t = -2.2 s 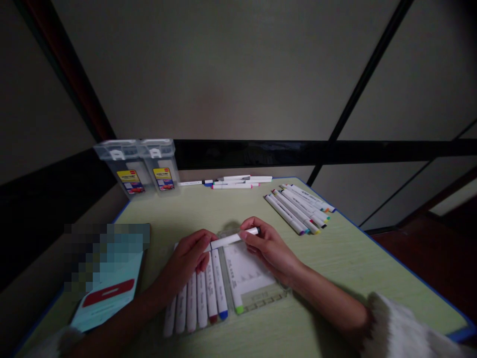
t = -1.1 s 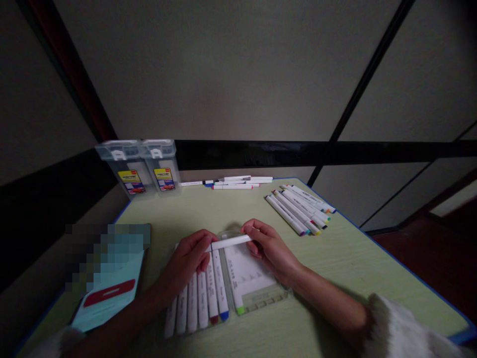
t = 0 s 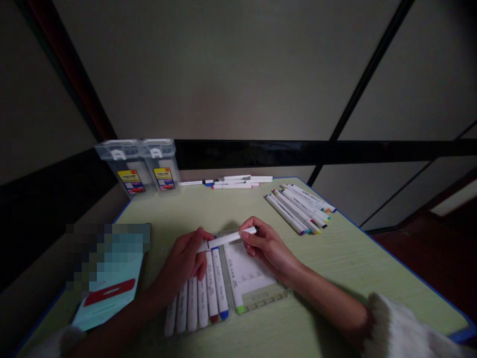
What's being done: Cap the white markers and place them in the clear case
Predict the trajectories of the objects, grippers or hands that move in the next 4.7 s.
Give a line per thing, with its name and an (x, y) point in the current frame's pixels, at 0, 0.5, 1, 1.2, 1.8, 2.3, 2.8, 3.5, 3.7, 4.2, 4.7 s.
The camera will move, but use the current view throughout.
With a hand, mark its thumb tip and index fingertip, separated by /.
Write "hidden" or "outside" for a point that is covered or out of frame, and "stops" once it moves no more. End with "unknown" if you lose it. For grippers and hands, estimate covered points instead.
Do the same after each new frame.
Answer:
left hand: (206, 229)/(212, 244) (212, 234)/(215, 245) (215, 237)/(216, 248) (217, 237)/(216, 247) (215, 239)/(216, 246) (218, 245)/(220, 243) stops
right hand: (240, 234)/(243, 233) (240, 233)/(244, 234) (241, 232)/(246, 235) (241, 232)/(246, 235) (241, 232)/(245, 234) (241, 233)/(245, 234) (241, 233)/(245, 234) (245, 224)/(245, 234) (245, 224)/(245, 234) (245, 227)/(245, 232) (244, 227)/(245, 233)

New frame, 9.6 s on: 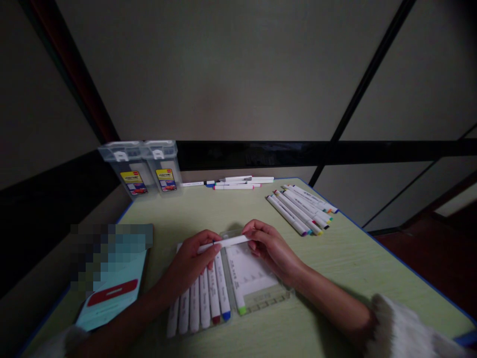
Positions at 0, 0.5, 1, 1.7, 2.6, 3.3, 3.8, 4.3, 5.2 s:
left hand: (220, 245)/(221, 248) (219, 246)/(221, 247) (220, 245)/(221, 247) (220, 245)/(221, 248) (220, 245)/(221, 247) (221, 245)/(222, 247) (220, 245)/(221, 247) (216, 236)/(220, 246) (218, 239)/(221, 246)

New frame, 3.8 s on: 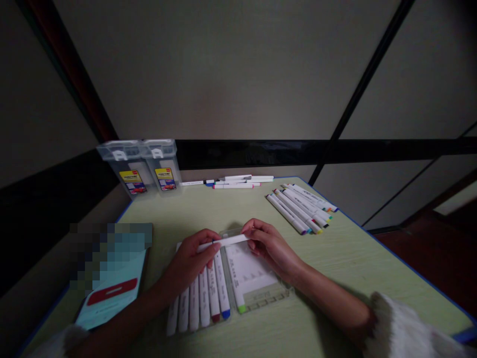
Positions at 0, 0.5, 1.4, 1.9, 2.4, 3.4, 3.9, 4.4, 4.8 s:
left hand: (220, 244)/(221, 246) (215, 235)/(219, 245) (217, 238)/(220, 245) (218, 245)/(221, 243) (218, 240)/(220, 247) (218, 239)/(219, 250) (218, 239)/(220, 250) (219, 239)/(219, 251) (219, 241)/(217, 255)

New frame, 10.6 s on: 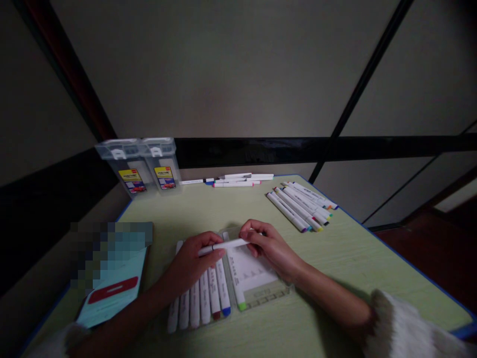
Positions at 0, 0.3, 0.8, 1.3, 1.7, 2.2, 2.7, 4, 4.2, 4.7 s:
left hand: (222, 250)/(224, 252) (222, 251)/(223, 252) (222, 250)/(224, 253) (222, 251)/(224, 252) (222, 250)/(224, 253) (223, 251)/(223, 254) (222, 250)/(223, 252) (221, 245)/(224, 247) (220, 246)/(224, 246) (219, 237)/(221, 249)

